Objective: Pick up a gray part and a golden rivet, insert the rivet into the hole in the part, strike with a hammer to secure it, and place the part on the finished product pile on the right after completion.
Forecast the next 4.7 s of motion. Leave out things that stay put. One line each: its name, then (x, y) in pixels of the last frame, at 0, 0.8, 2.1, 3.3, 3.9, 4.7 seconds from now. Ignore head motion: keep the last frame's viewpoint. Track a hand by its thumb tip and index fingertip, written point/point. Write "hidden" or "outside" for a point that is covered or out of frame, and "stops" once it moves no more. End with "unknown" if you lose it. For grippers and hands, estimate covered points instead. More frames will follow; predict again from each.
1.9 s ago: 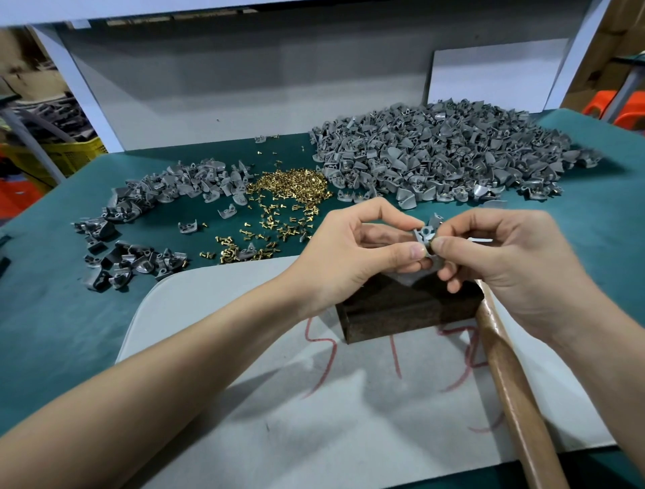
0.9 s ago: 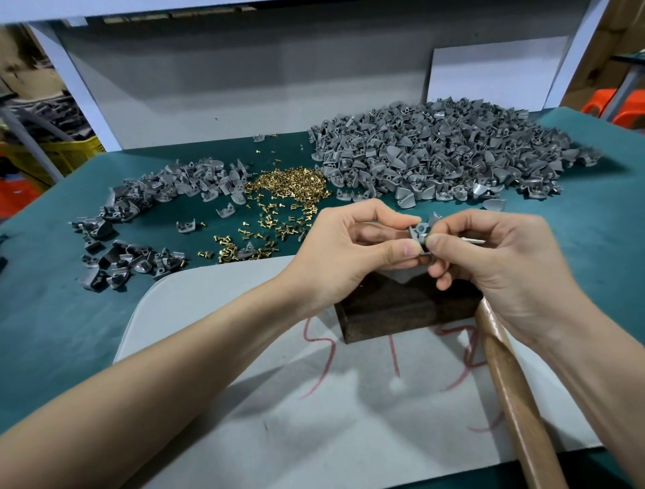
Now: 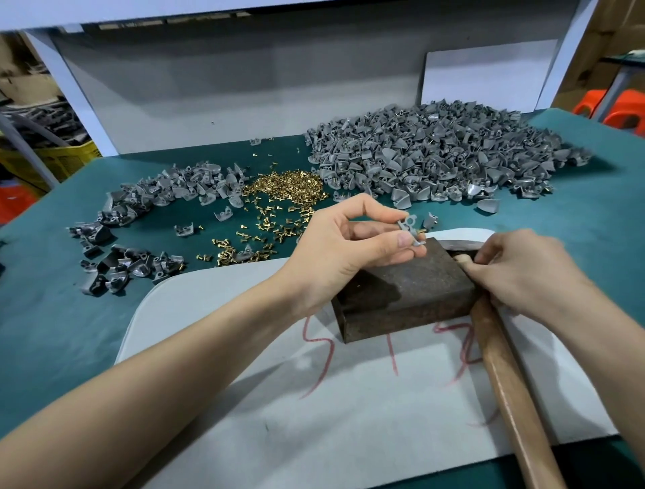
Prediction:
hammer with wooden handle: (504, 371) (604, 383) (596, 371) (540, 360) (535, 360) (508, 358)
small gray plastic part: (409, 227) (393, 272) (395, 269) (393, 269) (381, 252) hidden
golden rivet: (416, 233) (393, 267) (396, 263) (392, 263) (381, 248) hidden
left hand: (406, 244)/(403, 226) (380, 274)/(382, 276) (382, 271)/(379, 276) (380, 271)/(378, 280) (374, 252)/(375, 263) (255, 228)/(263, 222)
right hand: (454, 257)/(472, 274) (453, 231)/(478, 263) (429, 223)/(469, 252) (460, 231)/(454, 254) (463, 231)/(455, 258) (458, 239)/(468, 270)

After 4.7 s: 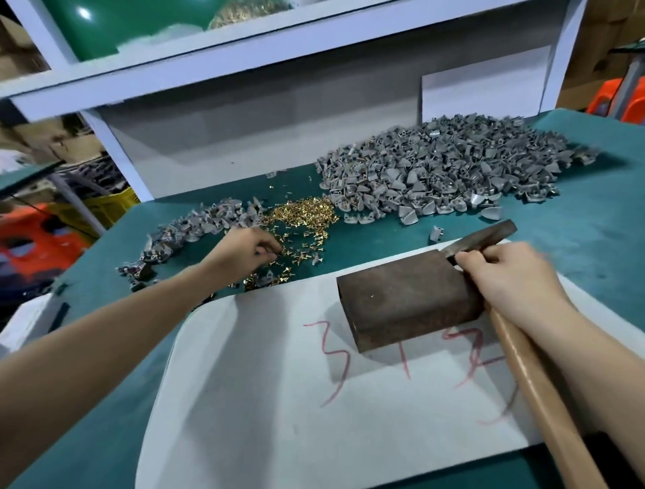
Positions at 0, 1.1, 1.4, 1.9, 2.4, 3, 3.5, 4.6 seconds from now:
hammer with wooden handle: (522, 361) (534, 365) (535, 366) (528, 367) (511, 380) stops
small gray plastic part: hidden hidden hidden (278, 246) (417, 258) (403, 279) stops
left hand: (274, 255)/(281, 248) (189, 289)/(196, 284) (203, 291)/(206, 289) (283, 239)/(283, 239) (409, 258)/(413, 255) (411, 245)/(404, 234) (412, 250)/(414, 233) (408, 258)/(418, 243)
right hand: (461, 249)/(475, 278) (463, 257)/(499, 290) (462, 260)/(497, 290) (467, 250)/(497, 261) (410, 268)/(414, 252) (416, 259)/(409, 250) (401, 260)/(408, 253) (413, 258)/(409, 252)

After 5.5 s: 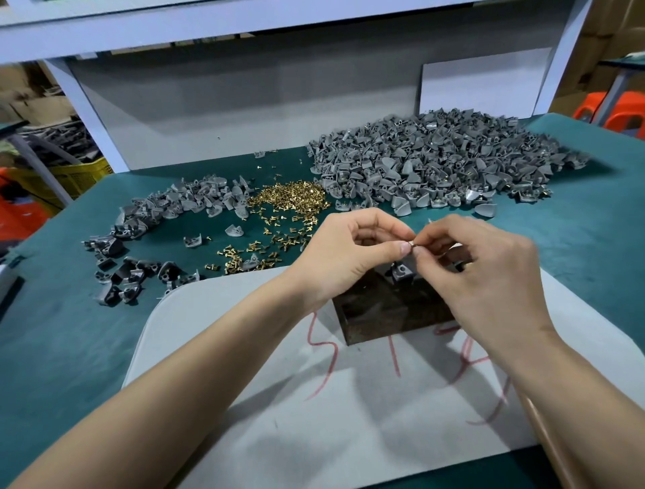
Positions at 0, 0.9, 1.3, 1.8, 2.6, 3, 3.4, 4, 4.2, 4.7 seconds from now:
small gray plastic part: (401, 272) (413, 228) (417, 232) (419, 235) (422, 240) (422, 241) (422, 244) stops
golden rivet: (412, 245) (420, 234) (428, 233) (425, 240) (428, 247) (427, 248) (426, 249) stops
left hand: (405, 252)/(410, 238) (406, 237)/(417, 220) (411, 243)/(423, 224) (414, 247)/(426, 227) (417, 251)/(429, 230) (413, 254)/(427, 231) (416, 256)/(429, 232) (416, 258)/(427, 223) stops
right hand: (412, 251)/(414, 246) (420, 237)/(426, 236) (427, 231)/(433, 233) (421, 240)/(424, 242) (425, 244)/(429, 250) (423, 243)/(430, 254) (423, 245)/(430, 256) (422, 250)/(426, 256) stops

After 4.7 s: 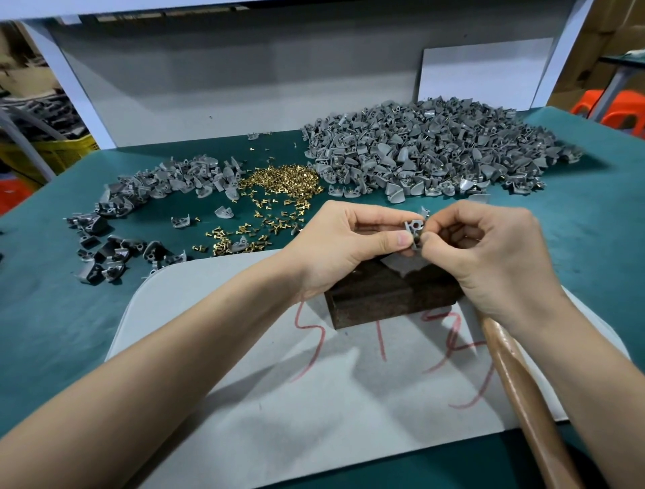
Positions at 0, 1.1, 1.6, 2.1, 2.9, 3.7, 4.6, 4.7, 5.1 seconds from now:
hammer with wooden handle: (508, 361) (508, 361) (508, 361) (507, 363) (573, 390) (534, 379) (526, 377) (531, 372) (532, 371)
small gray plastic part: (414, 231) (412, 223) (412, 221) (390, 234) (370, 259) stops
golden rivet: (418, 239) (420, 228) (419, 226) (388, 231) (369, 253) (370, 255) stops
left hand: (407, 243)/(420, 208) (402, 234)/(420, 213) (406, 232)/(418, 215) (385, 242)/(383, 232) (359, 260)/(359, 257) (361, 260)/(359, 262) stops
right hand: (413, 237)/(419, 243) (430, 227)/(417, 229) (419, 224)/(419, 226) (454, 257)/(473, 271) (402, 206)/(432, 258) (365, 205)/(406, 232) (371, 205)/(408, 238) stops

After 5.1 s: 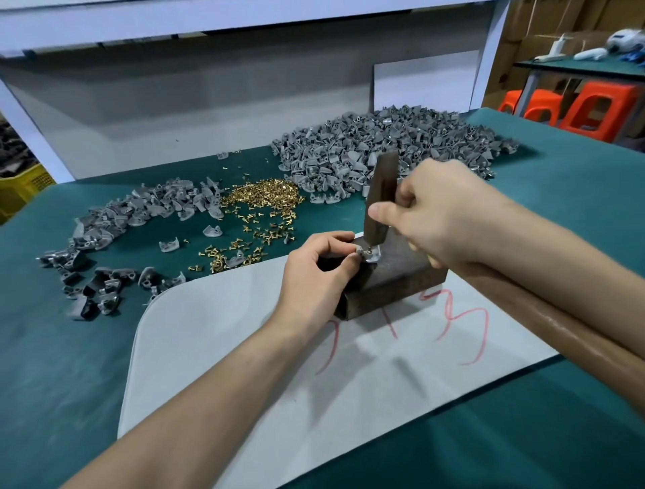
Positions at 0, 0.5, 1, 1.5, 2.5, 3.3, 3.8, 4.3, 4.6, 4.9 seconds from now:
hammer with wooden handle: (526, 308) (537, 283) (527, 312) (531, 313) (501, 290) (497, 308) (526, 355) stops
small gray plastic part: (370, 254) (370, 255) (367, 256) (367, 259) (367, 250) (355, 247) (349, 248) (363, 247) stops
golden rivet: (368, 252) (368, 251) (366, 253) (367, 256) (365, 246) (354, 243) (352, 246) hidden hidden hidden
left hand: (357, 257)/(359, 259) (358, 257)/(360, 258) (356, 258)/(359, 260) (359, 260)/(361, 260) (357, 256)/(357, 263) (344, 250)/(343, 251) (350, 251)/(348, 247) (364, 248)/(372, 239) (364, 249)/(371, 246) (365, 247)/(374, 241)
right hand: (364, 200)/(404, 226) (367, 176)/(413, 200) (364, 213)/(409, 224) (367, 213)/(414, 230) (428, 204)/(426, 240) (441, 213)/(455, 253) (345, 251)/(339, 242) (364, 251)/(362, 247) (364, 249)/(365, 252) (363, 250)/(370, 253)

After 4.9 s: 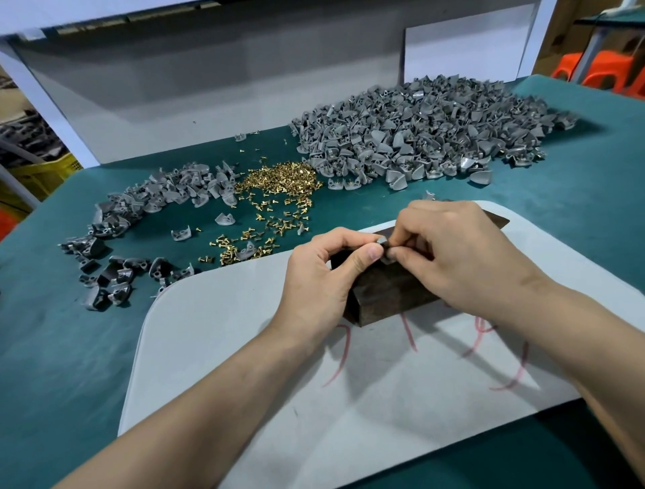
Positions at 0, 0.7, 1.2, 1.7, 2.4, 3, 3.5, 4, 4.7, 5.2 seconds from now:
small gray plastic part: (382, 244) (377, 240) (382, 242) (377, 242) (395, 267) (393, 263) (387, 246) (392, 243) stops
left hand: (385, 245)/(395, 239) (381, 244)/(379, 242) (378, 249)/(377, 252) (374, 246)/(369, 253) (388, 253)/(401, 236) (385, 253)/(393, 237) (399, 257)/(402, 221) (398, 257)/(399, 219) (398, 256)/(388, 205) (399, 256)/(394, 207)
right hand: (382, 248)/(390, 252) (368, 256)/(381, 253) (377, 258)/(403, 267) (375, 257)/(397, 267) (386, 259)/(405, 269) (391, 248)/(400, 258) (398, 253)/(405, 256) (393, 247)/(407, 250) (396, 252)/(403, 255) (398, 253)/(405, 256)

